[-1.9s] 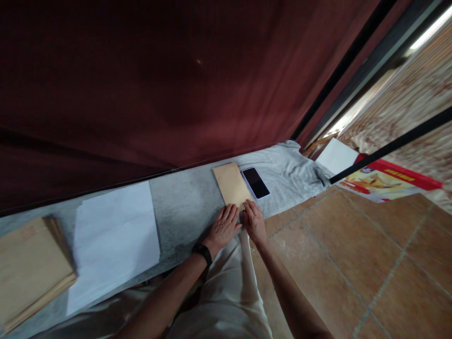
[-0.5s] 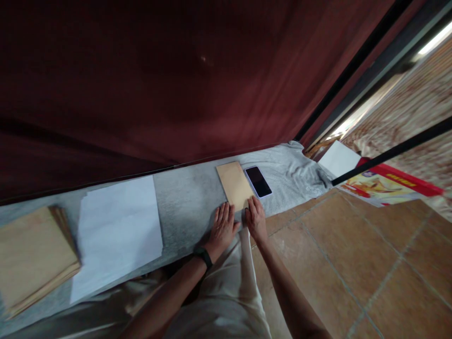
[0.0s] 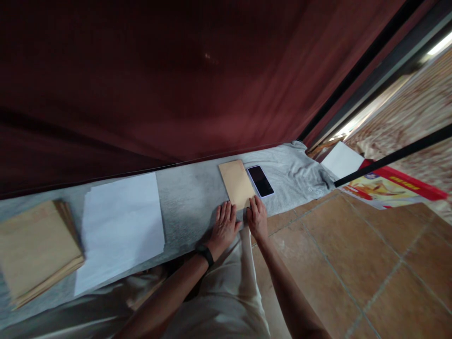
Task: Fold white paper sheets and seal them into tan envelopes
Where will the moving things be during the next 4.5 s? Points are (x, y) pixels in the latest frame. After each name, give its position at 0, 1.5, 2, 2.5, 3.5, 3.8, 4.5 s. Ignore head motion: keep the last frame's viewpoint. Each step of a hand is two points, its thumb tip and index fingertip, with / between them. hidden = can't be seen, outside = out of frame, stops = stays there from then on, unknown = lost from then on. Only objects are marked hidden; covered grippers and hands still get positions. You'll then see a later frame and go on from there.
white paper sheet: (121, 228) (123, 230) (175, 219) (191, 208) stops
left hand: (239, 222)/(235, 206) (162, 248)/(167, 241) (198, 245)/(196, 236) (186, 238)/(186, 225) (191, 222)/(188, 207) (194, 213)/(191, 200) (181, 194)/(179, 185)
right hand: (250, 210)/(250, 199) (198, 226)/(192, 219) (207, 214)/(206, 212) (220, 206)/(218, 198) (206, 213)/(207, 199) (197, 209)/(196, 197) (196, 189)/(196, 180)

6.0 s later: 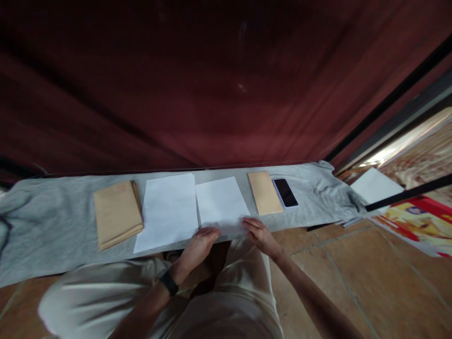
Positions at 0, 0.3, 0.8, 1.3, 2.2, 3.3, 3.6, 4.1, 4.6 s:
left hand: (214, 237)/(222, 237) (203, 240)/(217, 234) (204, 238)/(219, 229) (206, 239)/(219, 230) (208, 243)/(220, 232) (213, 226)/(215, 224) (210, 221)/(208, 228) (209, 214)/(207, 220) (208, 212)/(206, 213)
right hand: (248, 233)/(241, 224) (254, 237)/(246, 233) (257, 232)/(248, 227) (259, 233)/(248, 226) (257, 232)/(250, 227) (252, 217)/(254, 223) (254, 218)/(252, 219) (250, 210)/(251, 215) (249, 208)/(251, 209)

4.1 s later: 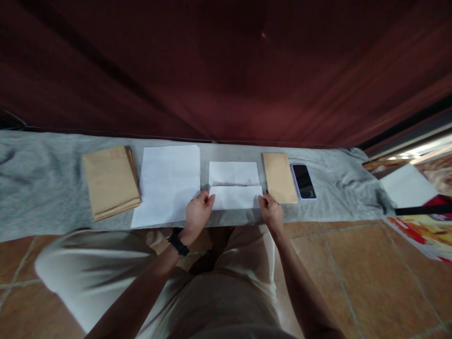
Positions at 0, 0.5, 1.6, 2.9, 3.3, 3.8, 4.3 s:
white paper sheet: (235, 188) (235, 185) (234, 181) (234, 178) stops
left hand: (213, 196)/(211, 202) (213, 193)/(210, 193) (216, 186)/(214, 183) (215, 173)/(211, 174) (214, 171)/(211, 172) (216, 170)/(212, 170) (231, 181)/(233, 172)
right hand: (260, 197)/(259, 202) (259, 194)/(261, 195) (256, 186)/(253, 180) (246, 180)/(246, 175) (244, 180)/(246, 171) (244, 183)/(246, 173) (240, 185)/(248, 174)

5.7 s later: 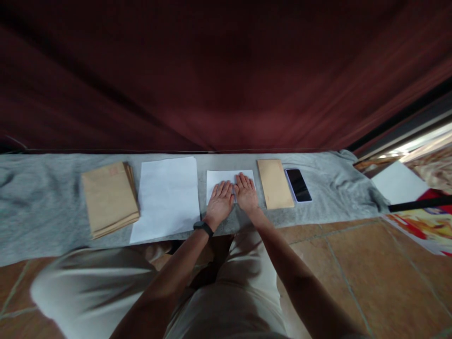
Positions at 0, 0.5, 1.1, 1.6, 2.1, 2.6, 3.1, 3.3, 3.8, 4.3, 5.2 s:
left hand: (232, 197)/(232, 186) (229, 185)/(227, 175) (229, 191)/(229, 180) (229, 191)/(229, 179) (224, 183)/(219, 172) (230, 190)/(225, 179) (235, 208)/(235, 195) (234, 207)/(236, 194) unknown
right hand: (235, 186)/(236, 176) (235, 187)/(236, 177) (236, 187)/(236, 177) (233, 185)/(232, 176) (236, 186)/(238, 176) (236, 186)/(238, 176) (237, 186)/(238, 176) (237, 186)/(239, 176) (243, 198)/(246, 186) (243, 211)/(245, 197) (242, 205)/(242, 194)

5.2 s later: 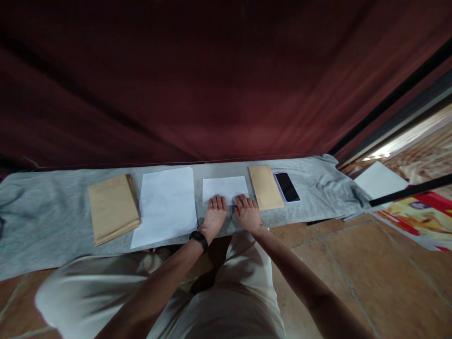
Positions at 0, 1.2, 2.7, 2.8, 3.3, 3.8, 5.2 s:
white paper sheet: (225, 190) (231, 199) (220, 214) (221, 213) (225, 203) stops
left hand: (220, 209)/(224, 199) (208, 203)/(204, 207) (204, 200)/(200, 201) (204, 192)/(200, 192) (214, 214)/(207, 201) (215, 214)/(210, 201) unknown
right hand: (236, 208)/(236, 198) (255, 192)/(251, 193) (237, 207)/(235, 207) (238, 207)/(237, 209) (241, 206)/(238, 199) (229, 201)/(227, 191) (219, 205)/(217, 194)

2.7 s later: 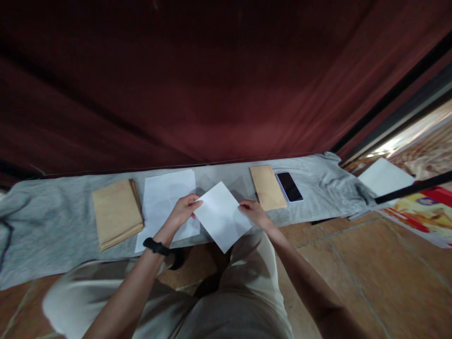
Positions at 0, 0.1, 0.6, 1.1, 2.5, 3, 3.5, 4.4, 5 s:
white paper sheet: (222, 216) (224, 215) (227, 205) (228, 206) (227, 206) (228, 205) (228, 204) (227, 201) (227, 199)
left hand: (206, 202)/(203, 204) (206, 194)/(202, 195) (217, 216)/(210, 204) (217, 216)/(212, 203) unknown
right hand: (239, 208)/(237, 209) (241, 208)/(239, 211) (243, 207)/(240, 201) (231, 202)/(229, 192) (222, 207)/(219, 196) (238, 232)/(235, 216) (245, 227)/(235, 218) (245, 213)/(243, 218) (245, 206)/(244, 208)

